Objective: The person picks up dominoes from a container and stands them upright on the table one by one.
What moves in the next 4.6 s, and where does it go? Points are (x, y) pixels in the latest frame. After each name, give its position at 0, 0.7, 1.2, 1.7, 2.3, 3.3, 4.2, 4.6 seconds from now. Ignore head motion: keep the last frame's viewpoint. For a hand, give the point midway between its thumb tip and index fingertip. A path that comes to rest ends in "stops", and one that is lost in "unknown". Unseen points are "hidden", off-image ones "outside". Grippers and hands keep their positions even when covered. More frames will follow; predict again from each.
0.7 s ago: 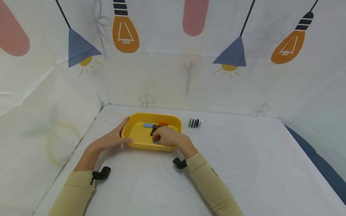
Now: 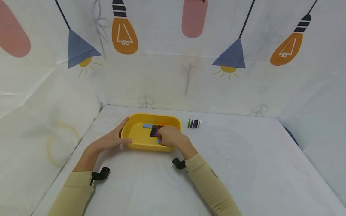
light blue domino: (159, 142) (159, 140) (159, 135) (162, 131) (171, 125) (185, 118) (198, 115) (201, 116)
right hand: (159, 143) (160, 143) (160, 139) (164, 135) (172, 129) (185, 121) (198, 117) (202, 119)

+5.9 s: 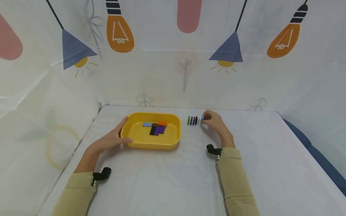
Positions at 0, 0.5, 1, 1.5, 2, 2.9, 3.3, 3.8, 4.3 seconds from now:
right hand: (203, 120) (204, 122) (204, 122) (204, 121) (207, 118) (200, 108) (187, 109) (175, 113) (166, 119)

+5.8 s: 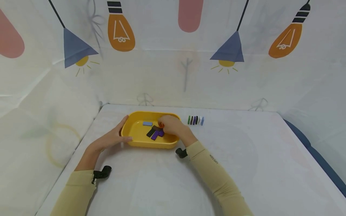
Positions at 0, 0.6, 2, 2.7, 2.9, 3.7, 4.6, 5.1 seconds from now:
orange domino: (162, 125) (163, 126) (163, 124) (165, 121) (166, 120) (173, 119) (188, 113) (196, 112)
right hand: (162, 128) (164, 129) (162, 129) (164, 125) (166, 123) (172, 120) (189, 114) (197, 113)

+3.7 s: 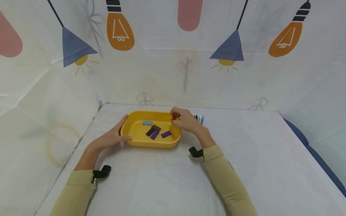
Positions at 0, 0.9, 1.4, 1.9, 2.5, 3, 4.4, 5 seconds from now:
orange domino: (172, 119) (188, 113) (195, 111) (201, 112) (206, 113) (206, 115) (205, 120) (205, 120)
right hand: (172, 120) (189, 114) (197, 112) (203, 112) (208, 113) (209, 115) (208, 120) (208, 119)

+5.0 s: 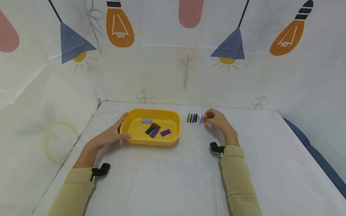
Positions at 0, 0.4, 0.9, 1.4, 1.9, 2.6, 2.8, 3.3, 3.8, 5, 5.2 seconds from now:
right hand: (208, 118) (210, 114) (203, 107) (188, 107) (173, 115) (163, 128) (162, 130) (162, 135) (164, 135) (164, 130) (165, 129)

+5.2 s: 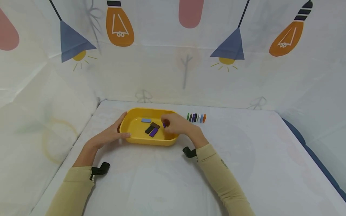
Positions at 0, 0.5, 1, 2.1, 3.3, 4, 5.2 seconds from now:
purple domino: (164, 125) (169, 120) (176, 117) (196, 110) (210, 111) (208, 116) (207, 118)
right hand: (165, 129) (169, 124) (177, 119) (198, 110) (212, 111) (210, 116) (209, 119)

